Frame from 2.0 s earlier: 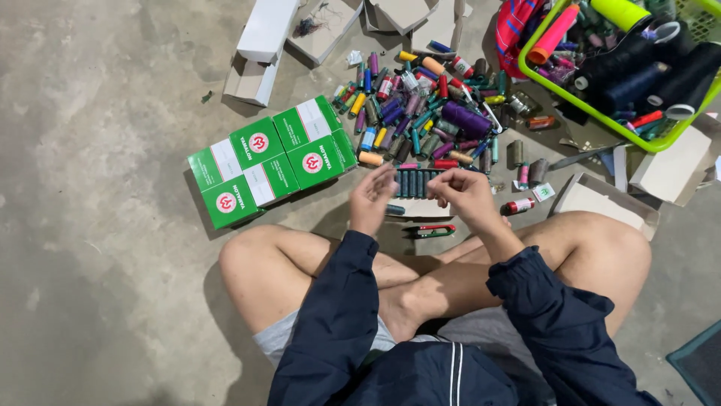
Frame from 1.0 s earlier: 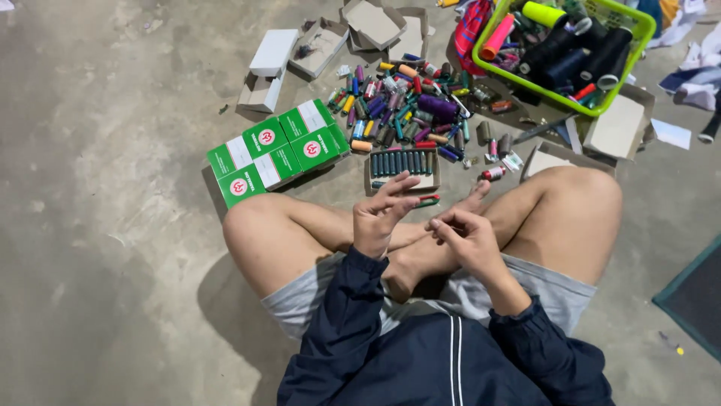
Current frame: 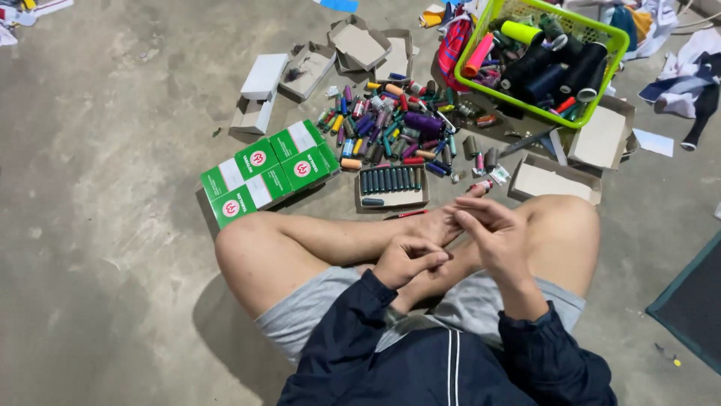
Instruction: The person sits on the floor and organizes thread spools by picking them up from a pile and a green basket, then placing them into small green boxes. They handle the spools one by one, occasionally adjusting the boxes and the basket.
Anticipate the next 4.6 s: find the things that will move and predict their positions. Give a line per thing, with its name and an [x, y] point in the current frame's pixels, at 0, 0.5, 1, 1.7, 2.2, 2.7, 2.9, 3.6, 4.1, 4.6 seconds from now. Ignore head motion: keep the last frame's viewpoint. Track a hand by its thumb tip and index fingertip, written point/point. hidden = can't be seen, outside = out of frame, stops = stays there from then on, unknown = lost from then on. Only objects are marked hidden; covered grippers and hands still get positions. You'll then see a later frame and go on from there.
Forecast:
left hand: [446, 250]/[447, 241] [435, 191]/[433, 184] [412, 189]/[412, 180] [394, 160]/[422, 145] [378, 176]/[406, 164] [355, 186]/[372, 185] [367, 188]/[379, 188] [381, 191]/[388, 192] [389, 186]/[390, 186] [391, 185]/[390, 186]
right hand: [458, 212]/[457, 196] [429, 198]/[429, 183] [449, 173]/[445, 175] [429, 175]/[421, 174] [434, 178]/[428, 178] [453, 171]/[446, 176] [459, 170]/[459, 166] [481, 147]/[477, 147] [466, 138]/[457, 147] [436, 157]/[433, 161]

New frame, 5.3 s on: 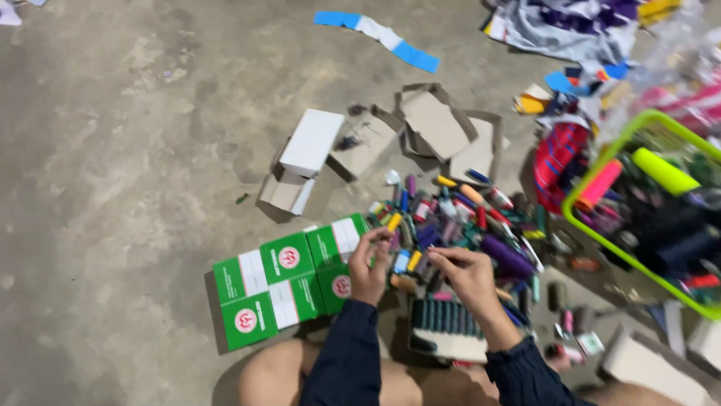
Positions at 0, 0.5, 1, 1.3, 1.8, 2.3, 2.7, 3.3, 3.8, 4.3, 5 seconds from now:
small dark green thread spool: [374, 253] [350, 234] [360, 239] [404, 274] [474, 331] [430, 335] [399, 317] [427, 345] stops
left hand: [386, 242]/[387, 229] [356, 227]/[356, 213] [370, 233]/[370, 215] [478, 309]/[481, 281] [491, 326]/[491, 316] [443, 328]/[444, 318] [410, 317]/[402, 305] [440, 350]/[427, 342] [439, 338]/[421, 335] [430, 333]/[419, 336] [443, 340]/[429, 338]
right hand: [429, 258]/[431, 247] [372, 160]/[375, 145] [415, 218]/[410, 212] [477, 286]/[448, 271] [653, 338]/[621, 320] [610, 324]/[607, 320] [507, 351]/[507, 336] [490, 349]/[493, 340] stops

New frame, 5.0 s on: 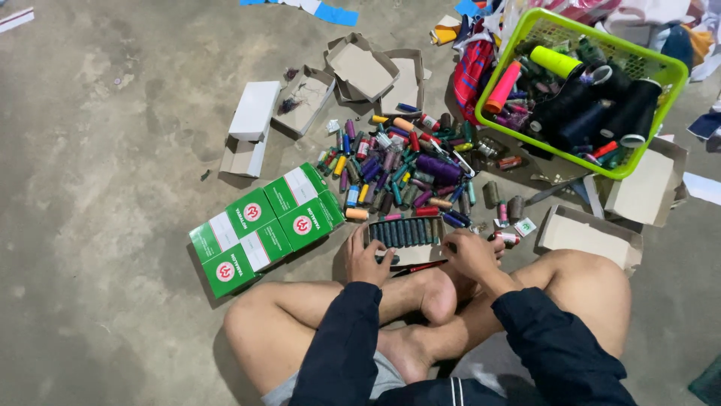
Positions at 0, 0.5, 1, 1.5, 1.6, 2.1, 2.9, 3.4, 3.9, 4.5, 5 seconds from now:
large purple thread spool: [438, 169] [438, 169] [438, 169] [438, 169] [438, 169] [438, 169] [438, 169] [444, 172] [385, 149] [390, 167] [390, 167]
small dark green thread spool: [383, 255] [378, 239] [372, 263] [391, 270] [393, 264] [402, 261] [420, 234] hidden hidden hidden hidden
left hand: [394, 251]/[383, 253] [388, 233]/[386, 232] [382, 256]/[383, 250] [399, 265]/[402, 260] [403, 260]/[406, 255] [415, 251]/[419, 246] [430, 232]/[435, 224] [432, 183]/[440, 161] [392, 165]/[376, 151] [421, 190]/[423, 176] [430, 185]/[429, 182]
right hand: [443, 251]/[444, 247] [453, 221]/[452, 216] [490, 206]/[484, 200] [557, 239]/[549, 238] [574, 242]/[566, 237] [562, 250]/[569, 249] [481, 208]/[485, 190] [469, 203]/[471, 189] [471, 202]/[471, 190] [473, 202]/[471, 186] [470, 205]/[468, 192]

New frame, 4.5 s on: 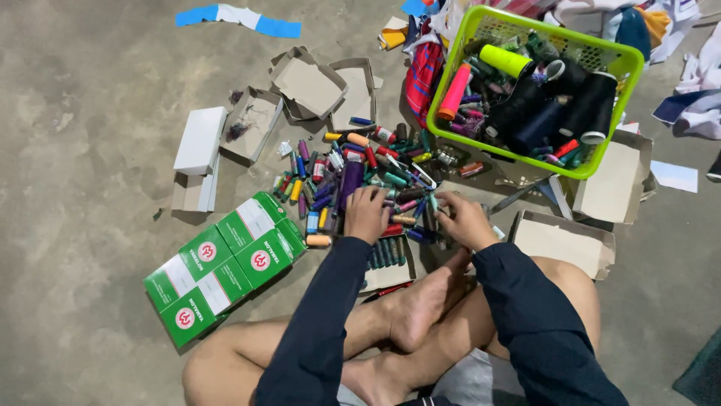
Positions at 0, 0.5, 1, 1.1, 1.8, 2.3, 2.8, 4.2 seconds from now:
black thread cone: [514, 111] [514, 111] [514, 111] [514, 111] [514, 111] [514, 111] [514, 111] [529, 86]
left hand: [385, 206]/[385, 191] [394, 198]/[394, 195] [393, 187]/[389, 183] [391, 188]/[389, 179] [398, 188]/[400, 169] [390, 197]/[392, 175] [423, 201]/[423, 180] [500, 108]/[501, 81]
right hand: [439, 215]/[436, 198] [436, 217]/[434, 203] [436, 218]/[434, 204] [436, 217]/[434, 204] [437, 214]/[434, 202] [442, 209]/[441, 197] [484, 184]/[488, 177] [579, 160]/[587, 155]

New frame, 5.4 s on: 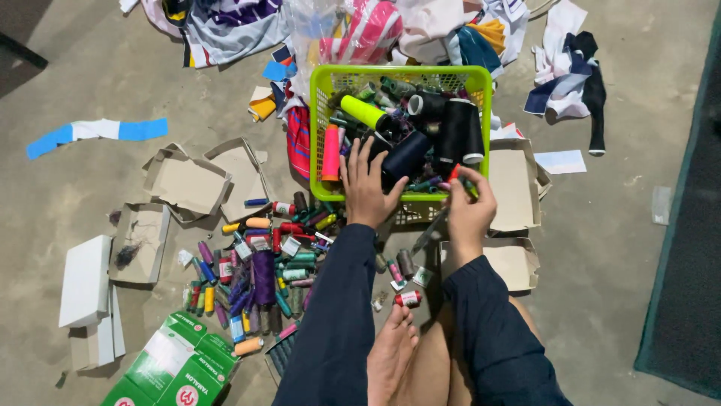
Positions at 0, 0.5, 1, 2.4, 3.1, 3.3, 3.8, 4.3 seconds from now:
navy thread cone: [406, 156] [401, 175] [359, 145] [345, 148] stops
black thread cone: [453, 132] [453, 132] [453, 132] [413, 137] [406, 142] [399, 132] [424, 131] [448, 142]
left hand: [407, 175]/[387, 154] [403, 188]/[381, 166] [377, 162]/[342, 149] [434, 167]/[413, 155] [391, 161]/[379, 168] [393, 155]/[382, 161] [428, 164]/[416, 164] [396, 170]/[399, 155]
right hand: [449, 182]/[455, 169] [439, 161]/[456, 163] [447, 158]/[451, 164] [464, 161]/[483, 150] [468, 156]/[471, 161] [479, 148]/[475, 157] [473, 149]/[477, 150] [444, 170]/[476, 140]

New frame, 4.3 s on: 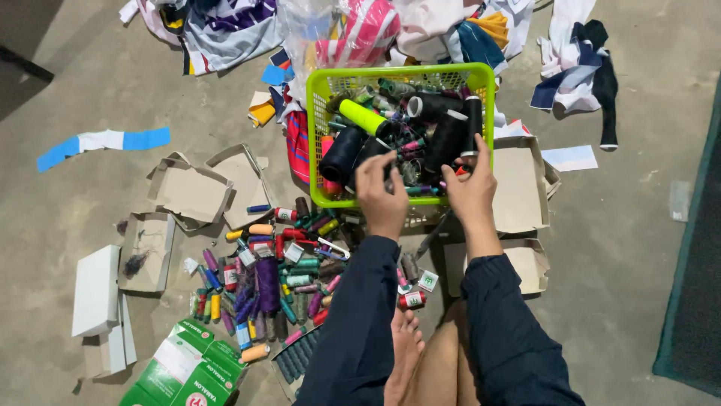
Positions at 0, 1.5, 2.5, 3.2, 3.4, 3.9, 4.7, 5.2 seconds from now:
navy thread cone: [341, 153] [361, 160] [382, 153] [446, 141] [448, 150] [439, 163] stops
neon pink thread cone: [328, 152] [328, 152] [328, 152] [352, 158] [360, 160] [387, 162] [383, 166] [383, 166]
left hand: [395, 171]/[397, 155] [375, 183]/[345, 156] [394, 182]/[366, 153] [356, 185]/[333, 158] [366, 186]/[349, 163] [391, 185]/[375, 163] [357, 206]/[355, 189] [395, 363]/[389, 334]
right hand: [445, 169]/[477, 137] [414, 178]/[411, 181] [412, 169]/[415, 162] [444, 152]/[459, 157] [444, 160]/[460, 164] [435, 168]/[464, 143] [445, 152]/[469, 142] [376, 241]/[387, 217]

